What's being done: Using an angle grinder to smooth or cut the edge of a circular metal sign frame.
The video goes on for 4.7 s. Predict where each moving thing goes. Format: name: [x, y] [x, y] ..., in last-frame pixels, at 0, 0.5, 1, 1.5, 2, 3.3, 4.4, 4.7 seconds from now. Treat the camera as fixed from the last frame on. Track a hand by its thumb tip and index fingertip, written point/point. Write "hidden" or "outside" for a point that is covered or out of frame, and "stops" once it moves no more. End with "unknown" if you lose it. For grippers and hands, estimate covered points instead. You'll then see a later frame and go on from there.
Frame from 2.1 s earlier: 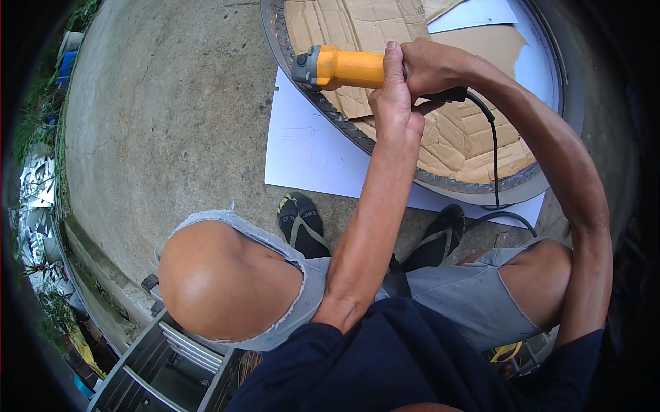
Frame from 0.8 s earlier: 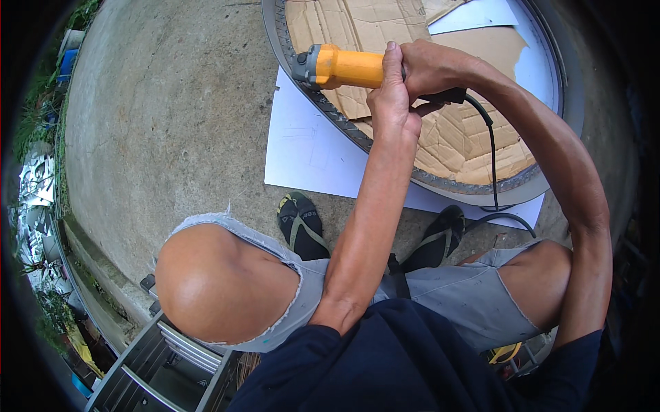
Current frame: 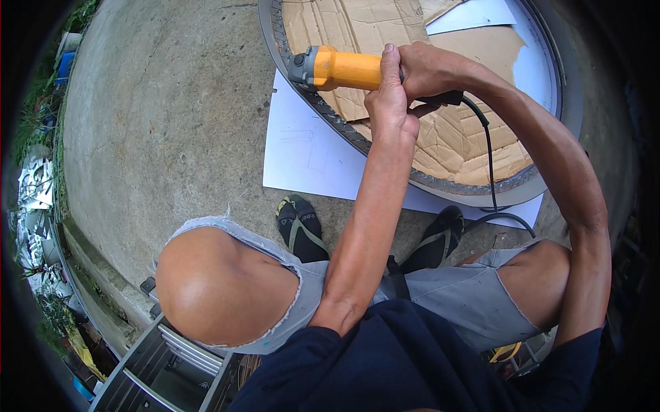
orange angle grinder: [357, 70] [352, 64] [351, 60] [354, 59] [351, 59] [353, 56] [362, 60] [367, 51]
left hand: [384, 47]/[396, 57] [377, 40]/[393, 51] [375, 36]/[392, 48] [379, 37]/[395, 47] [377, 39]/[390, 49] [384, 38]/[393, 50] [394, 41]/[398, 51] [402, 35]/[407, 44]
right hand: [396, 94]/[398, 78] [390, 86]/[394, 71] [386, 85]/[393, 68] [394, 83]/[398, 67] [391, 85]/[393, 66] [385, 80]/[393, 63] [394, 83]/[400, 69] [400, 77]/[406, 63]

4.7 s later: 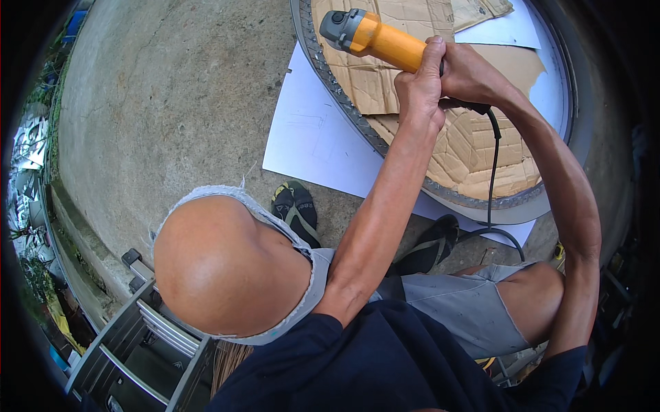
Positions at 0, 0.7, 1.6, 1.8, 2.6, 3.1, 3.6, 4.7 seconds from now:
orange angle grinder: [396, 47] [383, 47] [381, 48] [381, 50] [382, 48] [385, 49] [383, 45] [382, 44]
left hand: [438, 39]/[437, 48] [420, 38]/[421, 49] [419, 36]/[421, 48] [419, 38]/[421, 50] [421, 39]/[421, 49] [424, 37]/[426, 48] [419, 32]/[422, 42] [419, 32]/[422, 43]
right hand: [425, 80]/[432, 66] [413, 78]/[421, 64] [411, 79]/[417, 66] [409, 80]/[420, 69] [412, 80]/[417, 67] [415, 78]/[423, 64] stops

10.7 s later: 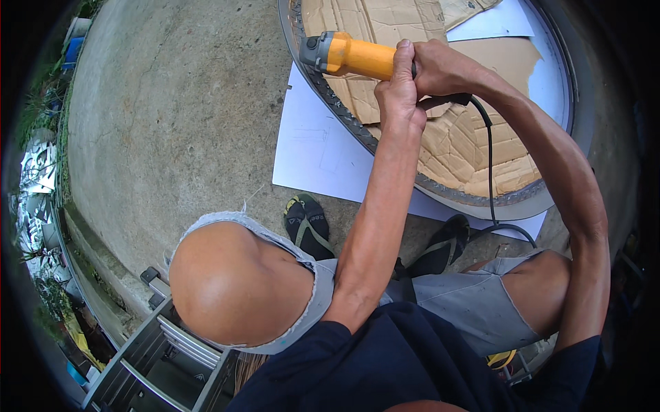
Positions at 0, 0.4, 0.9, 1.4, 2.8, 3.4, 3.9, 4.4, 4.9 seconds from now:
orange angle grinder: [370, 60] [401, 36] [420, 21] outside hidden hidden hidden hidden [616, 246]
left hand: [404, 41]/[411, 54] [442, 33]/[432, 39] [475, 27]/[449, 26] [546, 17]/[516, 15] [581, 99]/[607, 119] [618, 111]/[556, 47] [628, 136]/[587, 59] [620, 211]/[627, 142] [574, 269]/[586, 224]
right hand: [406, 82]/[412, 69] [427, 73]/[431, 56] [450, 72]/[447, 49] [516, 54]/[503, 28] unknown

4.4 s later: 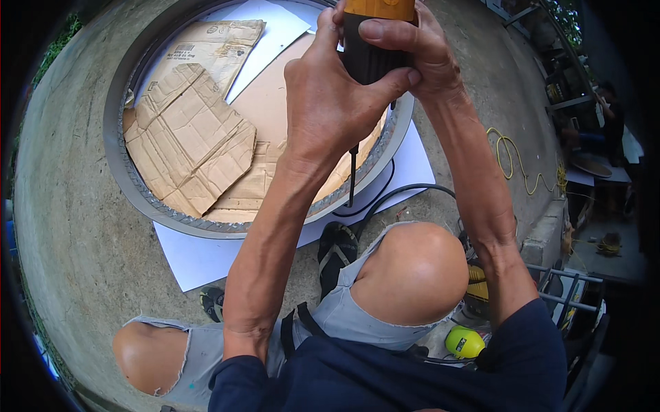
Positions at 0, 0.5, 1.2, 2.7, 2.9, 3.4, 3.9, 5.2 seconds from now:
orange angle grinder: [378, 10] [475, 113] [435, 156] hidden [406, 179] stops
left hand: [412, 85]/[357, 26] [465, 176]/[443, 129] [428, 192]/[412, 161] [474, 141]/[452, 129] [540, 188]/[507, 129] [541, 317]/[512, 236] [522, 296]/[485, 227] [515, 275]/[474, 215]
right hand: [368, 34]/[346, 9] [466, 137]/[455, 118] [431, 179]/[413, 170] outside [267, 8]/[275, 11] [271, 81]/[277, 79] [284, 99]/[288, 97] [281, 107]/[285, 107]

